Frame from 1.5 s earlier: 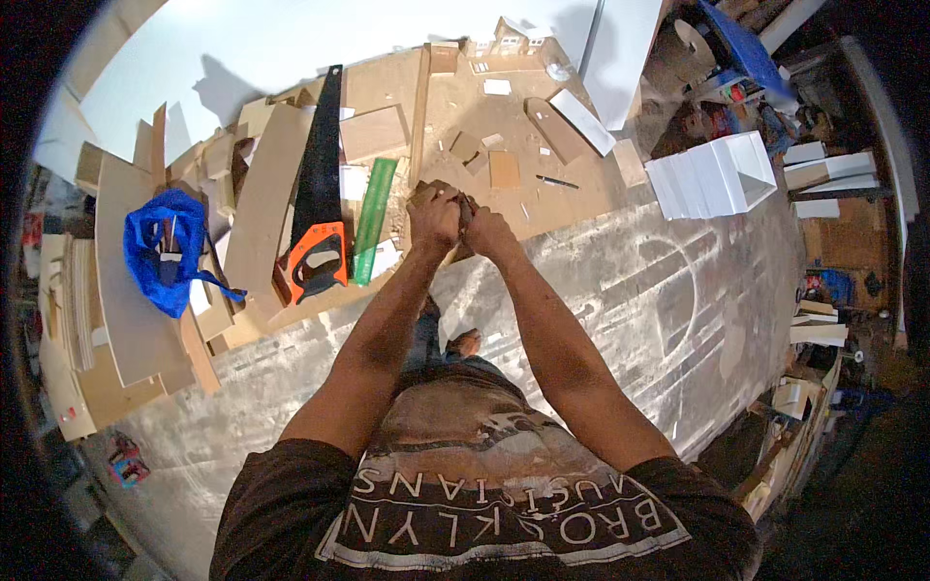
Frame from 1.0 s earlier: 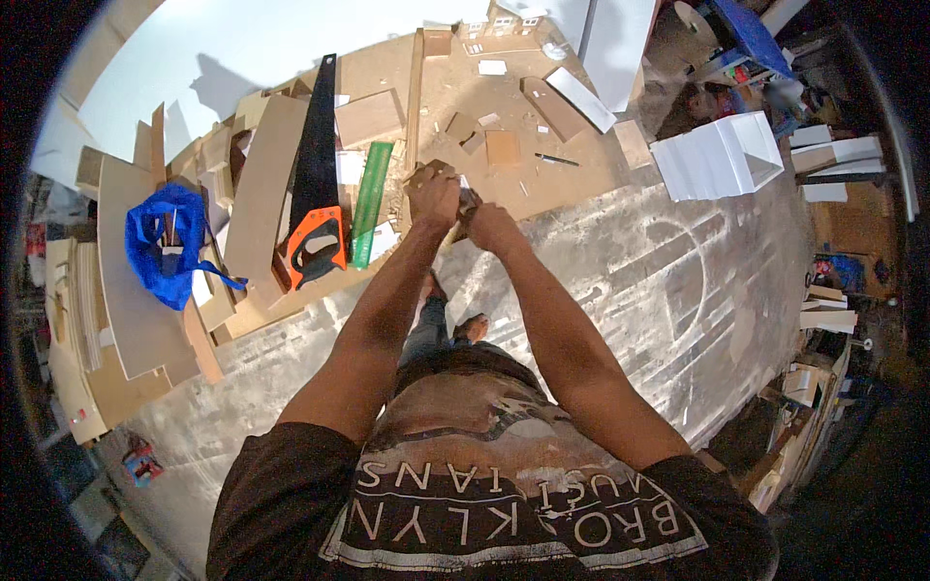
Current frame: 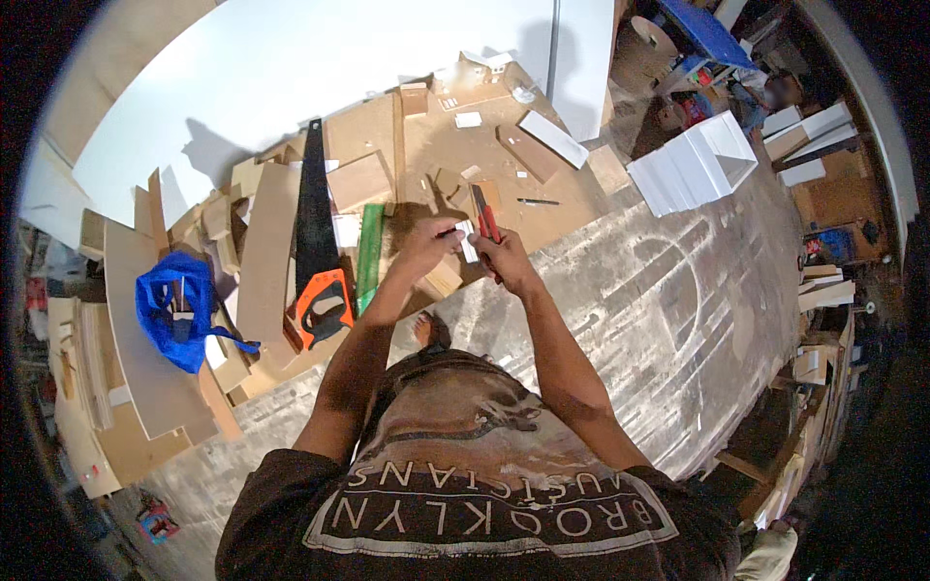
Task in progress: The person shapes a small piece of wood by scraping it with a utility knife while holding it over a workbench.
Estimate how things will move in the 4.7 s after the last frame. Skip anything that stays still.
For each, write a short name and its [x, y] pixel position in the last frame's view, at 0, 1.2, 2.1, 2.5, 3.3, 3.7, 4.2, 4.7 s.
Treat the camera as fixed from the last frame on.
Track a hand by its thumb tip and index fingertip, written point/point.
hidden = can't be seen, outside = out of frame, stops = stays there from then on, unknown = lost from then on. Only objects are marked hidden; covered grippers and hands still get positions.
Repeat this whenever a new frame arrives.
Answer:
red utility knife: [485, 221] [525, 201] [548, 241] [510, 236] [476, 265] [476, 265] [492, 263] [505, 224]
thin white wood strip: [466, 240] [503, 213] [529, 260] [458, 261] [464, 257] [461, 256] [443, 255] [477, 233]
left hand: [460, 237]/[463, 235] [505, 229]/[501, 229] [518, 254]/[518, 255] [471, 250]/[470, 251] [468, 248]/[466, 250] [464, 250]/[466, 249] [438, 254]/[440, 253] [471, 239]/[470, 233]
right hand: [472, 237]/[474, 246] [510, 214]/[509, 218] [540, 261]/[541, 265] [514, 258]/[511, 258] [483, 273]/[479, 261] [476, 276]/[476, 263] [493, 275]/[493, 274] [492, 242]/[492, 246]

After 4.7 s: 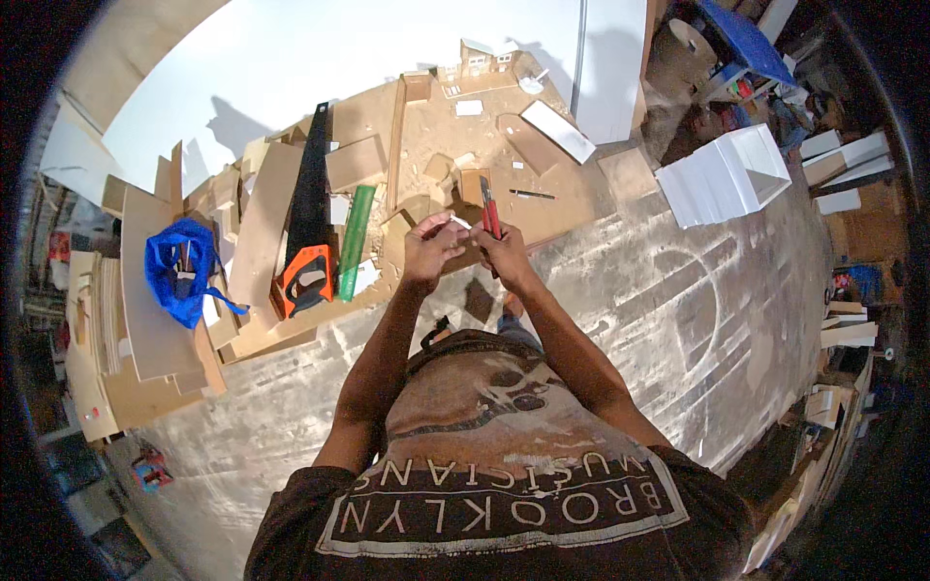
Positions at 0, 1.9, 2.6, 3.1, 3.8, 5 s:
red utility knife: [490, 215] [571, 234] [586, 220] [588, 194] hidden hidden
left hand: [453, 227]/[455, 221] [431, 223]/[426, 214] [476, 225]/[472, 207] [489, 234]/[485, 218] [459, 219]/[451, 207] [497, 178]/[488, 178]
right hand: [474, 232]/[474, 237] [554, 247]/[556, 251] [570, 242]/[574, 249] [579, 212]/[584, 201] [544, 152]/[542, 138] [522, 172]/[520, 152]

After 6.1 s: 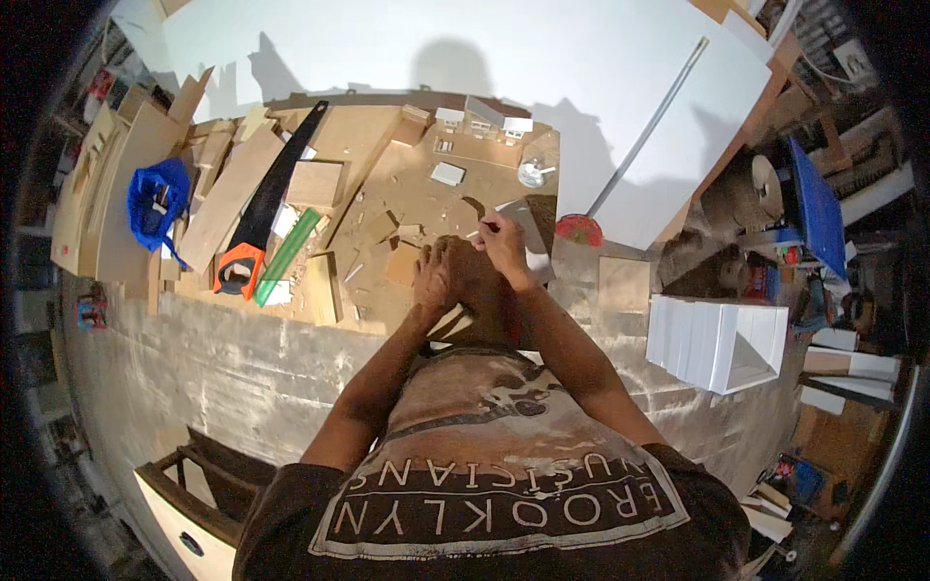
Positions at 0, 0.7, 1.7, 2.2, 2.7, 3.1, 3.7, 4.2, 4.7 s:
thin white wood strip: [484, 224] [472, 217] [468, 208] [475, 202] [468, 217] [501, 235] [469, 252] [470, 226] [474, 226]
thin white wood strip: [353, 272] [353, 272] [353, 272] [353, 272] [358, 270] [367, 257] [443, 268] [465, 220] [465, 220]
left hand: [460, 271]/[449, 240] [453, 277]/[453, 248] [459, 277]/[452, 248] [408, 297]/[405, 282] [358, 280]/[353, 269] [371, 266]/[373, 266] [451, 271]/[447, 261] [457, 282]/[465, 247] [456, 244]/[463, 215]
right hand: [480, 226]/[478, 229] [478, 221]/[476, 213] [475, 214]/[474, 202] [477, 218]/[477, 212] [482, 222]/[476, 214] [496, 240]/[494, 229] [474, 252]/[473, 252] [483, 224]/[484, 220] [486, 225]/[485, 218]

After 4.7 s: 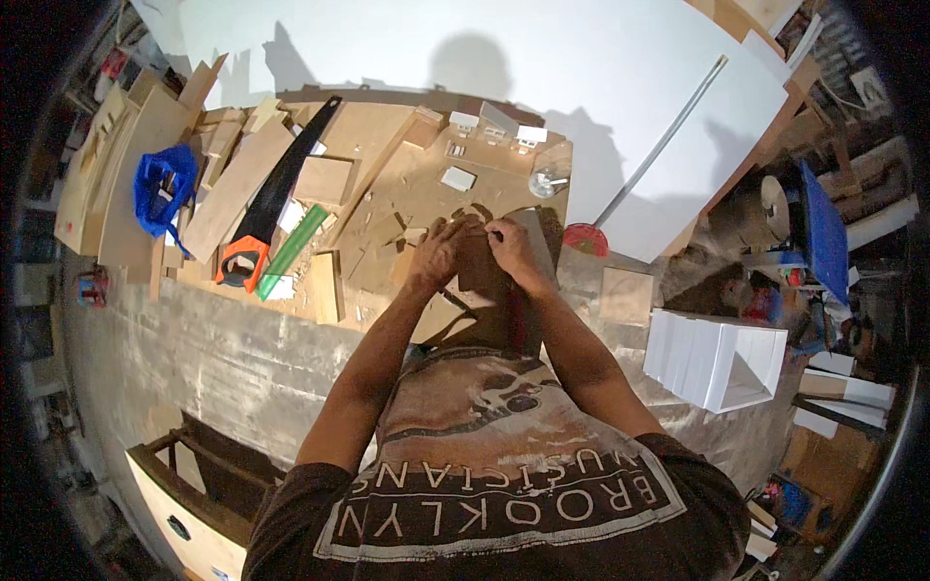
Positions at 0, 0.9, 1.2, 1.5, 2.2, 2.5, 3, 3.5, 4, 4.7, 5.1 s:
thin white wood strip: [478, 234] [475, 237] [472, 239] [473, 239] [473, 238] [479, 236] [472, 237] hidden hidden [555, 280] [482, 265]
left hand: [458, 251]/[467, 222] [469, 227]/[474, 219] [467, 227]/[474, 219] [471, 231]/[471, 221] [451, 231]/[452, 221] [457, 263]/[456, 238] [434, 281]/[432, 261] [460, 266]/[468, 241] [463, 246]/[471, 226] [427, 292]/[428, 297] [433, 354]/[434, 347]
right hand: [490, 233]/[490, 226] [486, 236]/[486, 232] [484, 235]/[485, 233] [486, 237]/[485, 232] [488, 238]/[486, 231] [487, 239]/[484, 231] [488, 237]/[487, 230] [502, 309]/[520, 296] [488, 245]/[491, 239] [552, 281]/[554, 279] [491, 274]/[488, 264]

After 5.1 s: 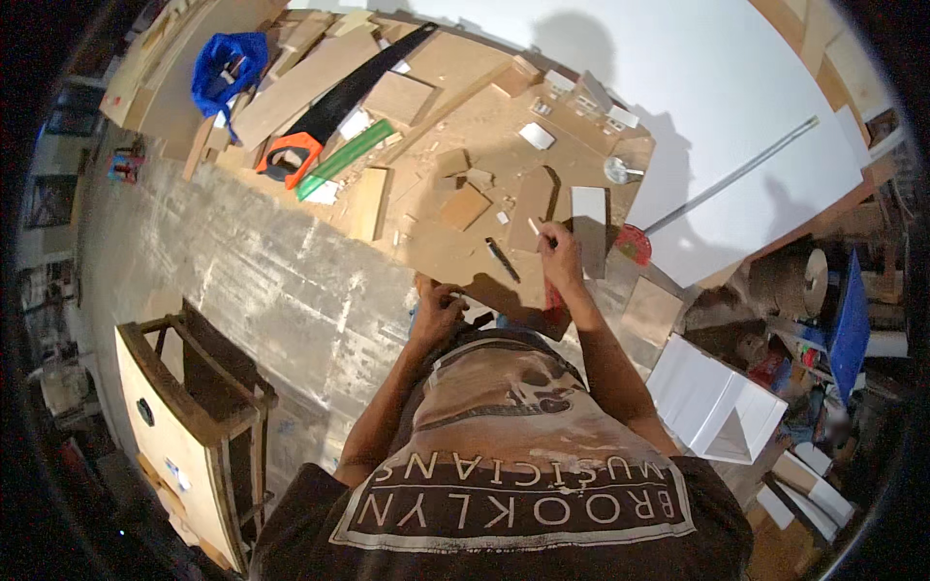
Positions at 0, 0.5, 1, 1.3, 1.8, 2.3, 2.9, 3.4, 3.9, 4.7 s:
thin white wood strip: hidden [367, 275] [368, 250] [403, 240] [403, 235] [402, 230] [401, 268] [416, 258] hidden hidden
short white wood sliver: hidden [426, 227] [441, 216] [482, 227] [530, 234] hidden hidden [532, 227] [530, 228] hidden
left hand: [460, 303]/[464, 296] [371, 275]/[371, 270] [373, 254]/[375, 248] [418, 237]/[419, 229] [432, 214]/[434, 205] [417, 222]/[417, 220] [418, 262]/[420, 258] [434, 256]/[437, 247] [435, 231]/[434, 223] [427, 215]/[428, 209]
right hand: [542, 240]/[542, 229] [429, 229]/[430, 219] [435, 221]/[438, 225] [473, 223]/[472, 229] [534, 232]/[535, 231] [516, 260]/[521, 254] [496, 258]/[501, 253] [531, 231]/[535, 228] [551, 213]/[554, 206] [544, 210]/[554, 214]

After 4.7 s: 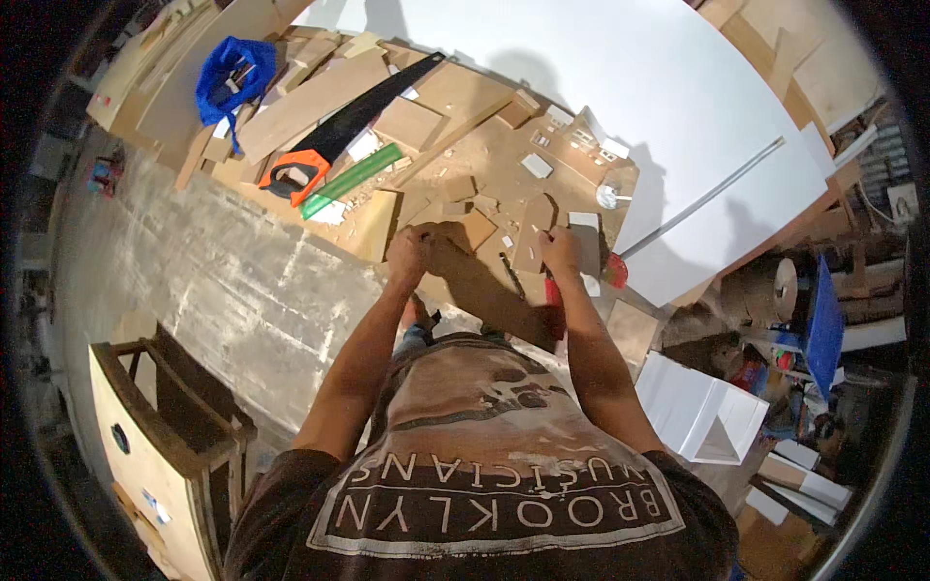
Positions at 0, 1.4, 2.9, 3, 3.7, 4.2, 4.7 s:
red utility knife: [554, 298] [554, 298] [549, 283] [548, 290] [527, 335] [437, 262] [415, 227]
short white wood sliver: hidden [474, 256] [466, 276] stops
left hand: [434, 237]/[434, 232] [428, 230]/[430, 232] [427, 237]/[426, 230] [425, 238]/[421, 229] [409, 238]/[432, 227] [418, 234]/[432, 215] [420, 246]/[429, 225]
right hand: [543, 236]/[551, 240] [469, 260]/[471, 243] [547, 303]/[568, 289] [548, 305]/[564, 291] [526, 342]/[535, 328] [452, 276]/[460, 265] [433, 243]/[441, 237]

